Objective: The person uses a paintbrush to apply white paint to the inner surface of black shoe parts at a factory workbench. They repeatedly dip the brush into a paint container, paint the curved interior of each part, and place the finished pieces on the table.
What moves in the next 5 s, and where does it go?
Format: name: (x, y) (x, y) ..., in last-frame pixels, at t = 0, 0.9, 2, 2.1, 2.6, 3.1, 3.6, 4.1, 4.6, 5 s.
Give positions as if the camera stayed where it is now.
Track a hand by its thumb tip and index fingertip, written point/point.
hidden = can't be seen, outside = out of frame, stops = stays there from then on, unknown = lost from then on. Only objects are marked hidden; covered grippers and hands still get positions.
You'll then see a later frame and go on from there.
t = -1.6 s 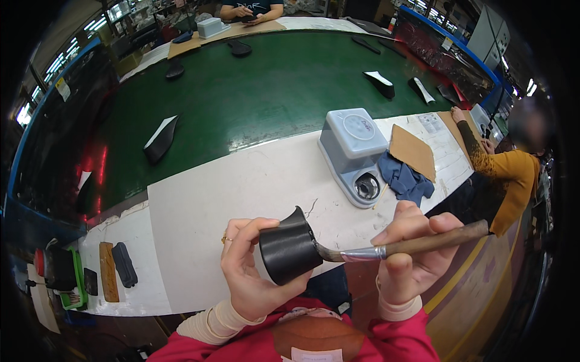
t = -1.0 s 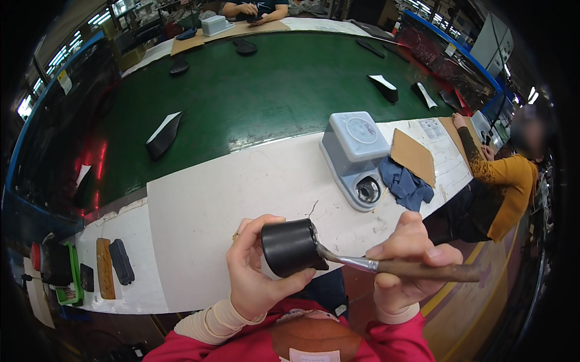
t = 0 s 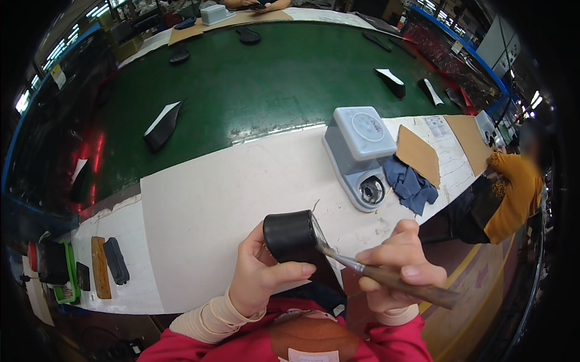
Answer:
wooden-handled paintbrush: (384, 276) (395, 172) (405, 236) (407, 239) (408, 247) (404, 252) (404, 257) (400, 264) (397, 274) (397, 281)
black and white wedge shoe heel: (297, 244) (288, 242) (308, 255) (307, 255) (302, 254) (299, 252) (299, 251) (294, 248) (288, 244) (286, 242)
left hand: (312, 269)/(300, 225) (267, 221)/(288, 218) (312, 284)/(293, 227) (312, 283)/(291, 228) (314, 280)/(283, 228) (310, 277)/(280, 227) (308, 277)/(280, 225) (301, 271)/(278, 218) (294, 268)/(273, 214) (290, 267)/(271, 213)
right hand: (348, 281)/(404, 267) (391, 176)/(399, 160) (403, 245)/(434, 201) (402, 247)/(435, 203) (387, 260)/(438, 217) (376, 261)/(433, 225) (376, 268)/(431, 231) (372, 276)/(425, 240) (367, 285)/(419, 255) (364, 290)/(417, 264)

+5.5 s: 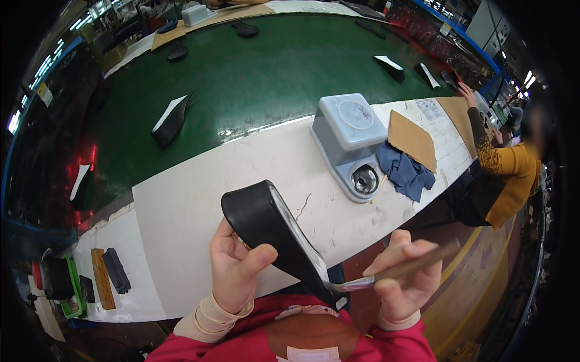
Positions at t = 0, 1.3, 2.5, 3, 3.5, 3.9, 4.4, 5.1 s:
wooden-handled paintbrush: (393, 272) (368, 211) (387, 242) (389, 247) (391, 255) (395, 265) (397, 277) (398, 290)
black and white wedge shoe heel: (273, 233) (281, 225) (270, 227) (266, 223) (262, 218) (263, 216) (264, 216) (267, 213)
left hand: (270, 246)/(257, 208) (276, 238)/(276, 208) (282, 255)/(255, 207) (277, 251)/(252, 205) (269, 244)/(248, 203) (264, 237)/(248, 202) (256, 225)/(255, 205) (247, 216)/(262, 205)
right hand: (374, 281)/(412, 241) (372, 212)/(371, 175) (371, 256)/(407, 206) (370, 261)/(406, 212) (369, 271)/(410, 223) (367, 279)/(414, 235) (365, 286)/(416, 257) (368, 292)/(417, 270)

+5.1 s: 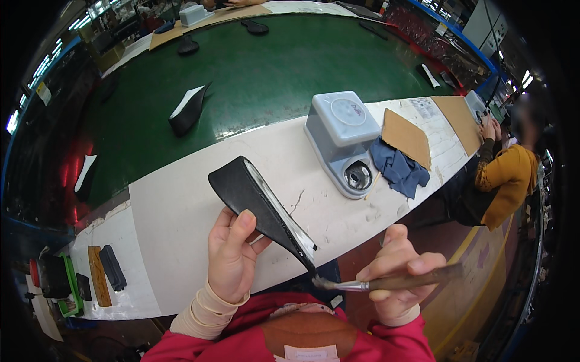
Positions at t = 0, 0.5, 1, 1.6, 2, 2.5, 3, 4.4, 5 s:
wooden-handled paintbrush: (390, 283) (397, 180) (386, 159) (346, 193) (335, 250) (329, 255) (291, 286) (410, 190) (410, 191)
black and white wedge shoe heel: (259, 208) (267, 223) (274, 221) (281, 230) (271, 228) (269, 227) (254, 218) (308, 76) (318, 71)
left hand: (239, 211)/(255, 200) (243, 209)/(280, 199) (251, 209)/(283, 203) (259, 215)/(288, 205) (248, 210)/(280, 199) (242, 208)/(277, 195) (232, 202)/(267, 189) (283, 74)/(295, 75) (299, 74)/(308, 73)
right hand: (360, 286)/(409, 263) (396, 181)/(412, 153) (381, 163)/(390, 146) (331, 210)/(351, 171) (313, 258)/(336, 235) (306, 272)/(338, 257) (296, 301)/(289, 296) (418, 189)/(417, 178) (416, 189)/(416, 179)

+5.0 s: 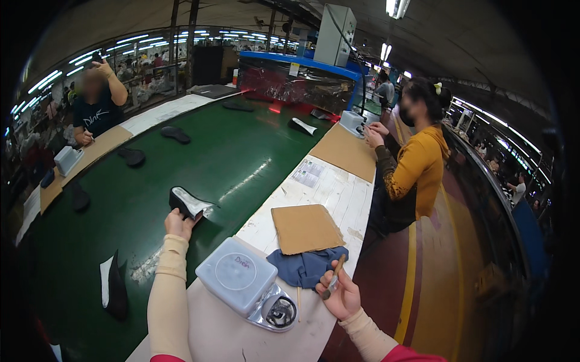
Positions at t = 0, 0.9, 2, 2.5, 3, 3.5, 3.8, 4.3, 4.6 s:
wooden-handled paintbrush: (335, 276) (320, 269) (315, 269) (319, 268) (320, 269) (322, 271) stops
black and white wedge shoe heel: (190, 204) (214, 220) stops
left hand: (176, 209)/(184, 202) (167, 302)/(156, 284) (161, 304)/(152, 287) (169, 307)/(160, 292) (168, 309)/(159, 295) (173, 313)/(165, 300) (177, 315)/(169, 304) stops
right hand: (340, 271)/(335, 262) (326, 266)/(323, 259) (320, 266)/(318, 260) (324, 266)/(322, 259) (324, 267)/(321, 259) (326, 268)/(324, 260) (330, 269)/(329, 261) (334, 267)/(331, 260) (334, 266)/(330, 260)

